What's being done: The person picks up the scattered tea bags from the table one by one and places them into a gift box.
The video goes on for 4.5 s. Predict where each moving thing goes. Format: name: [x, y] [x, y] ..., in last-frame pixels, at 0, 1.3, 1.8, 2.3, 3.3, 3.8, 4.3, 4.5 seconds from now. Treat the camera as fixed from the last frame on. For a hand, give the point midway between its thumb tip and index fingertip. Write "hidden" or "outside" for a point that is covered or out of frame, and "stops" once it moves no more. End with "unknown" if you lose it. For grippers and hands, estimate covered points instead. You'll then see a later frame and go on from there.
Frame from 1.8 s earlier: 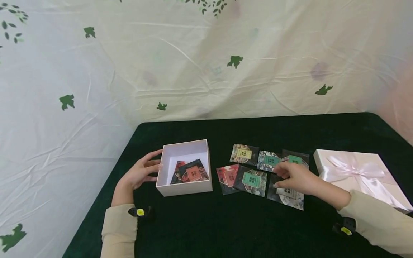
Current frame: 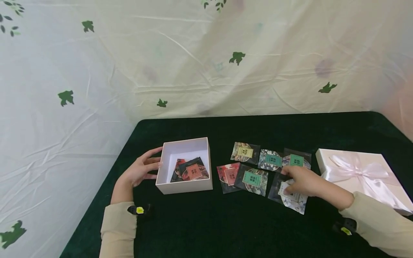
black tea bag with white label: [288, 191] [293, 191] [283, 185] [272, 178] [248, 165] [232, 160] [218, 154] [213, 152]
right hand: [282, 186] [288, 181] [281, 174] [272, 168] [250, 156] [236, 151] [221, 146] [216, 145]

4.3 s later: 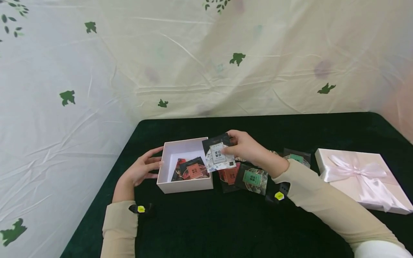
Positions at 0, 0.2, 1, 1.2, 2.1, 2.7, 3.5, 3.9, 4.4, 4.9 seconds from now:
black tea bag with white label: [219, 153] [214, 151] [198, 154] [193, 158] [182, 169] [182, 169] [178, 173] stops
right hand: [221, 146] [216, 145] [201, 147] [195, 149] [181, 157] [186, 163] [184, 167] [186, 167] [197, 161] [208, 153]

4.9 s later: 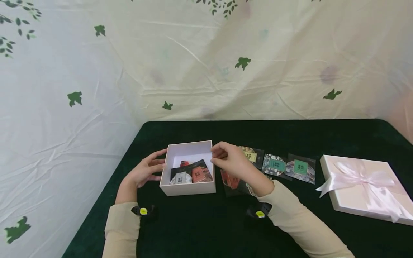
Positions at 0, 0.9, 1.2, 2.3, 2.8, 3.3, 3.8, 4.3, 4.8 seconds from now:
tea bag with yellow label: [252, 156] [252, 156] [252, 156] [250, 157] [250, 156] [250, 154] [248, 151] [243, 149] [232, 145]
right hand: [211, 156] [236, 140] [241, 143] [248, 151] [250, 153] [251, 144] [250, 140] [247, 138] [239, 136]

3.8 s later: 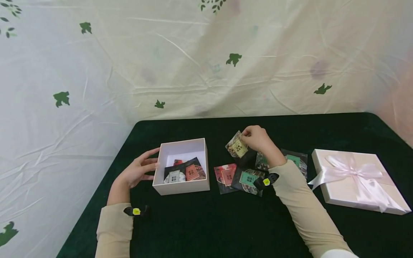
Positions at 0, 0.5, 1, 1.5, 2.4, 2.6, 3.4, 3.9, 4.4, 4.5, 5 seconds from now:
tea bag with yellow label: [240, 148] [234, 146] [223, 142] [208, 149] [188, 160] [187, 166] [191, 169] stops
right hand: [242, 137] [240, 135] [232, 134] [217, 140] [193, 151] [192, 154] [204, 151] [219, 155] [232, 163] [234, 164] [241, 171]

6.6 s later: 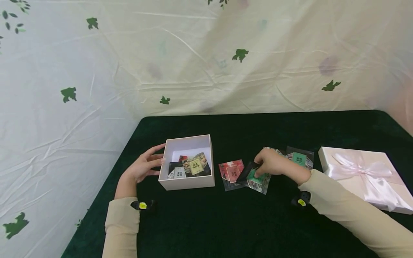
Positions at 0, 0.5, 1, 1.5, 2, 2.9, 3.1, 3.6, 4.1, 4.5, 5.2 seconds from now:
tea bag with green label: [254, 177] [253, 173] [250, 159] [242, 152] [231, 147] [206, 147] [200, 148] [192, 149] [183, 151] [182, 158] [182, 158]
right hand: [256, 173] [257, 170] [252, 157] [247, 151] [241, 147] [214, 144] [209, 144] [200, 143] [191, 146] [195, 146] [213, 145]

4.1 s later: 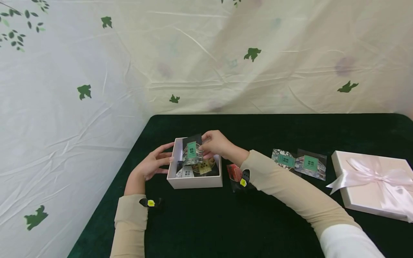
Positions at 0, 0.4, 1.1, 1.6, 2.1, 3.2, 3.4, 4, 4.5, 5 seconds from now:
red and black tea bag: [236, 176] [236, 176] [236, 176] [236, 176] [236, 176] [242, 176] [242, 177] [246, 175] [248, 163] [234, 151]
right hand: [200, 145] [204, 146] [222, 145] [237, 148] [250, 158] [246, 171] [246, 171] [249, 167] [249, 153] [236, 141]

